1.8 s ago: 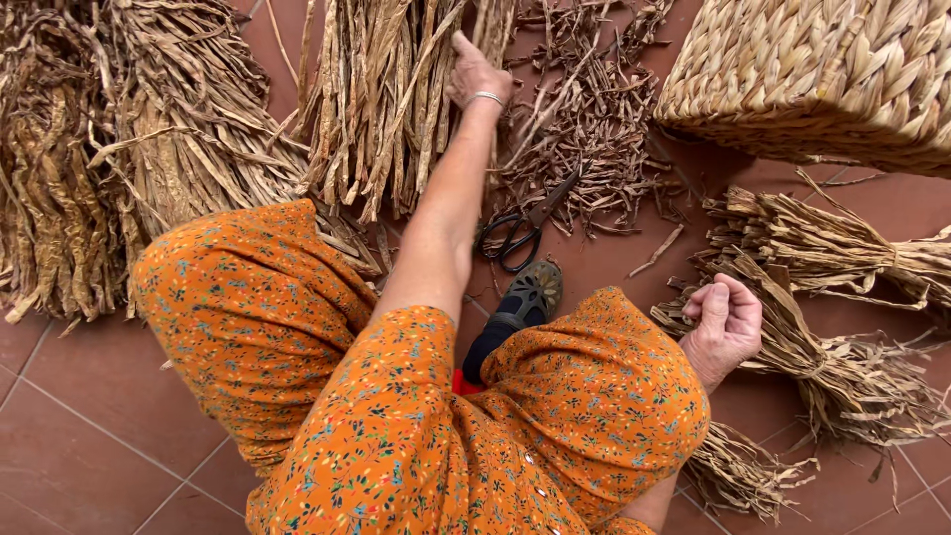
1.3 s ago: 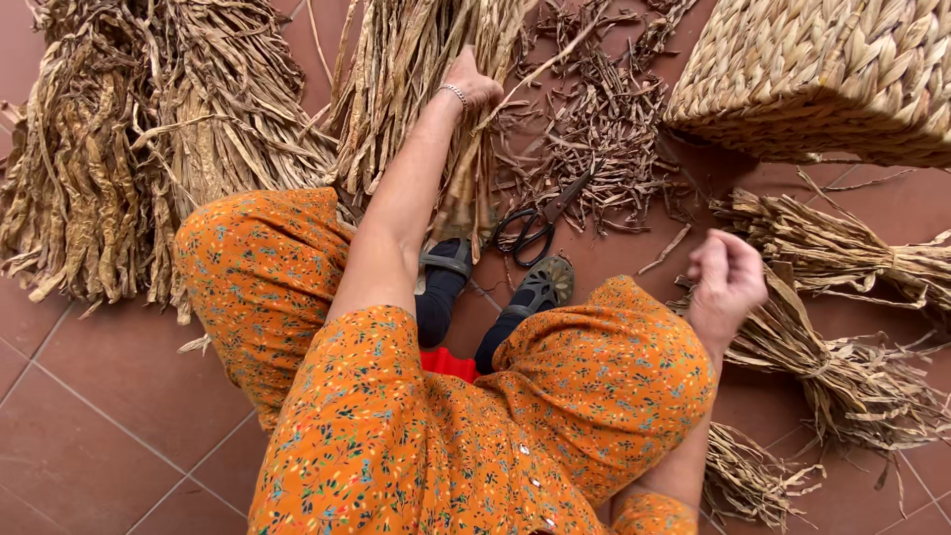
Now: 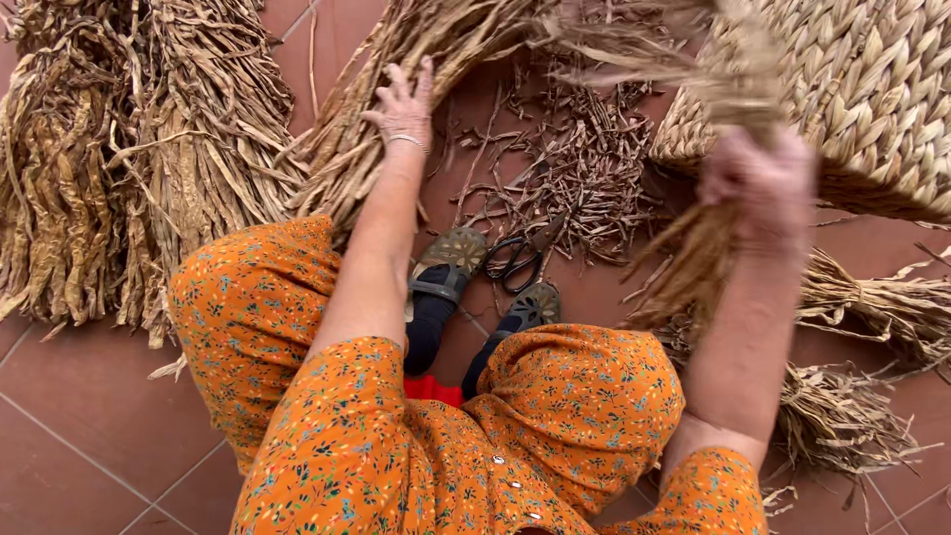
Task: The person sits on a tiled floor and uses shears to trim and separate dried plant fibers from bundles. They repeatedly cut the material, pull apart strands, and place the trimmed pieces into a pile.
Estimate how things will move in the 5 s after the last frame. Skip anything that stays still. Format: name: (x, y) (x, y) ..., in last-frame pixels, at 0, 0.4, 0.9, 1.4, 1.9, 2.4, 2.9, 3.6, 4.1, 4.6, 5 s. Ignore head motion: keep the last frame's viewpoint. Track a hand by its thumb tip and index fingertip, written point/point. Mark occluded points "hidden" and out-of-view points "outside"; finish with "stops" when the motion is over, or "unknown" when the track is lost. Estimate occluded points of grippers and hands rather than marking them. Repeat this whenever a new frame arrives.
handful of dried plant fibers: (743, 134) (888, 230) (630, 310) (475, 284) (442, 246) (410, 238) (434, 251) (410, 211) (416, 245) (442, 238) (500, 266)
left hand: (405, 104)/(428, 39) (434, 149)/(407, 68) (525, 310)/(546, 214) (504, 310)/(504, 285) (423, 199)/(423, 191) (452, 260)/(446, 218) (486, 285)/(489, 268) (455, 224)/(439, 196) (460, 269)/(459, 239) (492, 280)/(488, 253) (504, 300)/(505, 243)
right hand: (725, 135)/(723, 140) outside (695, 261)/(686, 251) (503, 301)/(519, 241) (599, 359)/(565, 309) (581, 355)/(548, 292) (570, 337)/(553, 282) (480, 343)/(500, 322) (587, 338)/(563, 297) (482, 346)/(544, 298) (476, 339)/(481, 318)

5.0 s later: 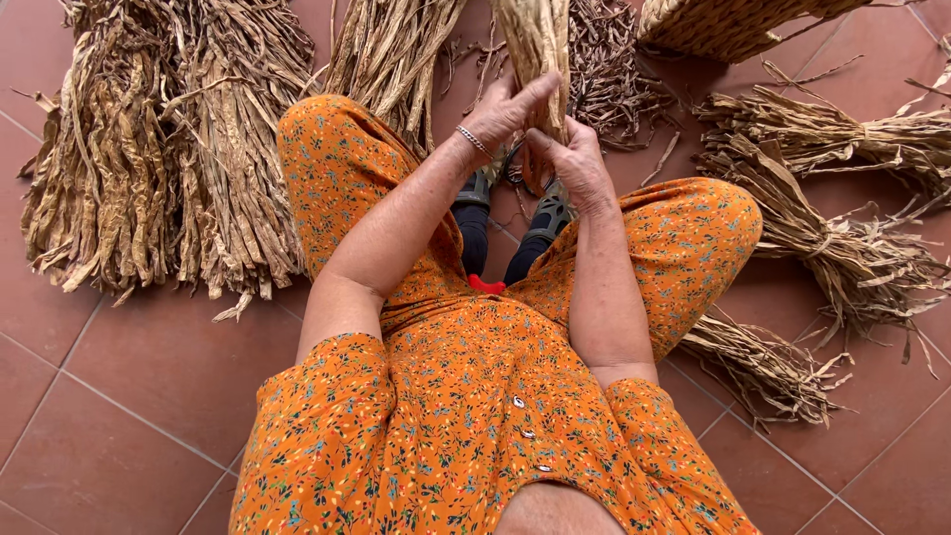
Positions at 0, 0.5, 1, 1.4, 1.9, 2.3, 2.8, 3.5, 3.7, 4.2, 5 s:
handful of dried plant fibers: (538, 62) (544, 68) (530, 60) (539, 49) (533, 56) (519, 54) (447, 71) (474, 79) (502, 91) (490, 85) (463, 98)
left hand: (548, 86)/(535, 71) (528, 95)/(526, 84) (486, 29)/(493, 26) (539, 91)/(517, 98) (512, 127)/(504, 139) (525, 131)/(507, 133) (460, 31)/(460, 39) (493, 64)/(498, 51) (530, 109)/(531, 98) (515, 83)/(520, 81) (451, 35)/(460, 43)
right hand: (528, 134)/(528, 122) (536, 129)/(533, 118) (524, 132)/(522, 121) (529, 122)/(533, 115) (528, 119)/(525, 114) (524, 130)/(527, 123) (519, 164)/(518, 138) (564, 108)/(563, 99) (539, 99)/(541, 87) (548, 107)/(548, 100) (535, 177)/(537, 174)

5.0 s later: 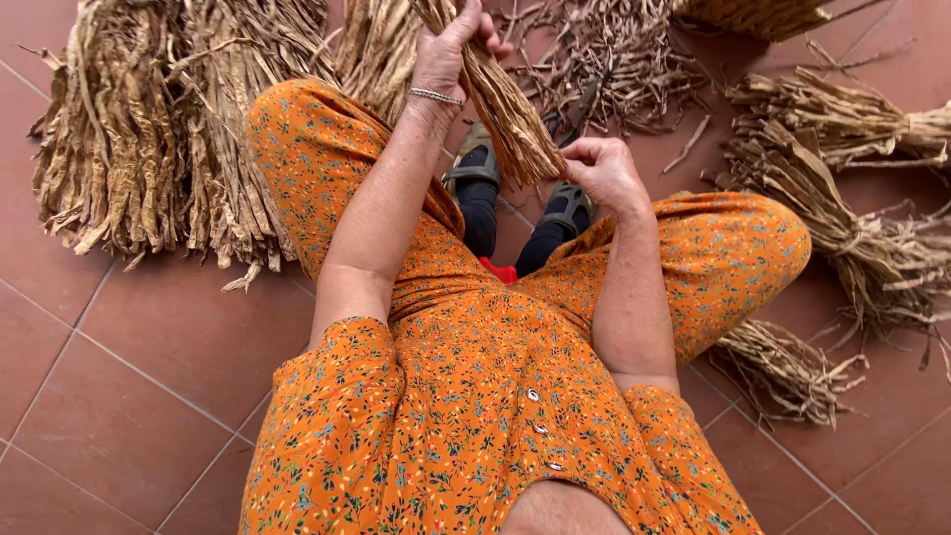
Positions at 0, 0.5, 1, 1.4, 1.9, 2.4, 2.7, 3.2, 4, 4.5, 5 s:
handful of dried plant fibers: (483, 74) (592, 67) (551, 94) (534, 52) (501, 43) (489, 56) (504, 77) (448, 14) (533, 102) (556, 139) (575, 111)
left hand: (473, 4)/(482, 13) (548, 108)/(549, 83) (470, 93)/(464, 95) (423, 24)/(419, 22) (419, 72)/(396, 55) (470, 91)/(447, 82) (484, 100)/(462, 89) (443, 42)/(416, 40) (450, 73)/(445, 84) (501, 182)/(514, 84) (547, 143)/(547, 136)
right hand: (555, 163)/(556, 160) (568, 99)/(572, 67) (704, 68)/(692, 68) (774, 72)/(780, 80) (715, 104)/(756, 65) (581, 81)/(596, 80) (627, 82)/(622, 82) (786, 121)/(787, 122) (701, 65)/(682, 68) (640, 77)/(599, 112) (695, 59)/(667, 54)

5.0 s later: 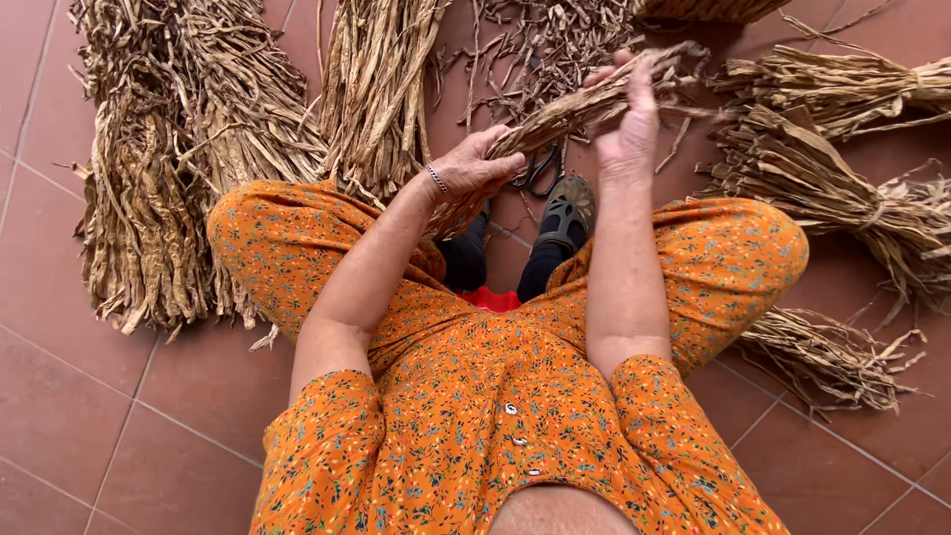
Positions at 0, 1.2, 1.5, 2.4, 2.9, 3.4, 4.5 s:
handful of dried plant fibers: (542, 126) (430, 102) (419, 78) (406, 73) (409, 60) (428, 73) (485, 96)
large black-handled shears: (544, 160) (556, 145) (586, 114) (570, 123) (584, 118) (592, 127) (598, 127)
left hand: (521, 162)/(523, 154) (459, 106)/(455, 114) (443, 88)/(445, 102) (429, 86)/(435, 108) (434, 90)/(434, 100) (459, 107)/(456, 116) (497, 130)/(495, 128)
right hand: (648, 56)/(622, 57) (534, 171)/(562, 151) (595, 96)/(577, 122) (605, 114)/(543, 115) (588, 122)/(574, 93) (598, 119)/(571, 116) (613, 128)/(581, 101)

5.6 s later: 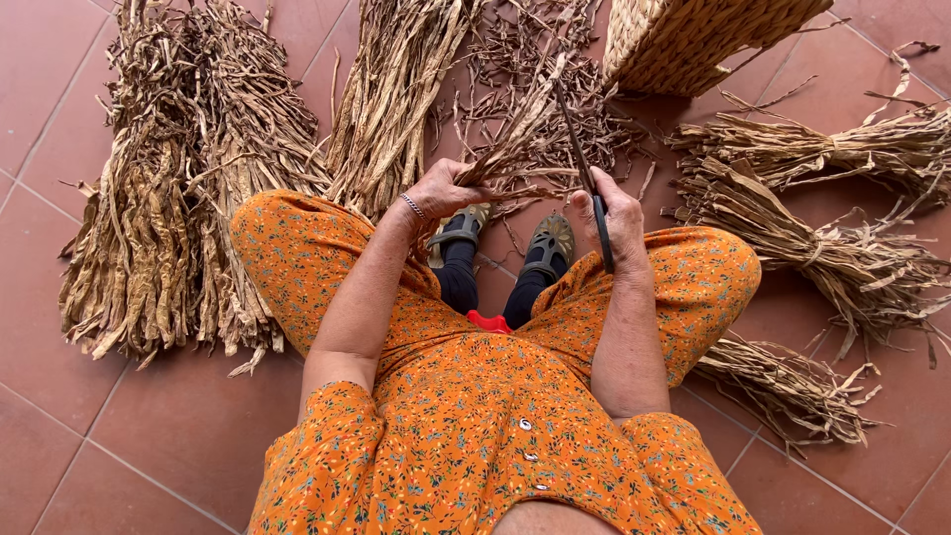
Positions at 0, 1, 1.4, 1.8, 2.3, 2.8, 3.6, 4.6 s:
handful of dried plant fibers: (487, 163) (500, 179) (490, 180) (493, 184) (492, 198) (495, 166) (506, 171) (520, 174)
large black-handled shears: (587, 178) (603, 156) (613, 151) (587, 173) (591, 173) (607, 184) (600, 174) (589, 175)
left hand: (493, 194)/(495, 184) (498, 208)/(499, 200) (499, 199)/(490, 183) (491, 208)/(497, 205) (495, 222)/(500, 210) (512, 183)/(490, 167) (494, 191)/(494, 154) (505, 181)/(518, 157)
right hand: (571, 193)/(588, 166) (606, 163)/(606, 133) (617, 161)/(591, 153) (606, 179)/(574, 161) (602, 170)/(575, 185) (591, 198)/(610, 160) (587, 183)/(594, 177) (567, 207)/(609, 166)

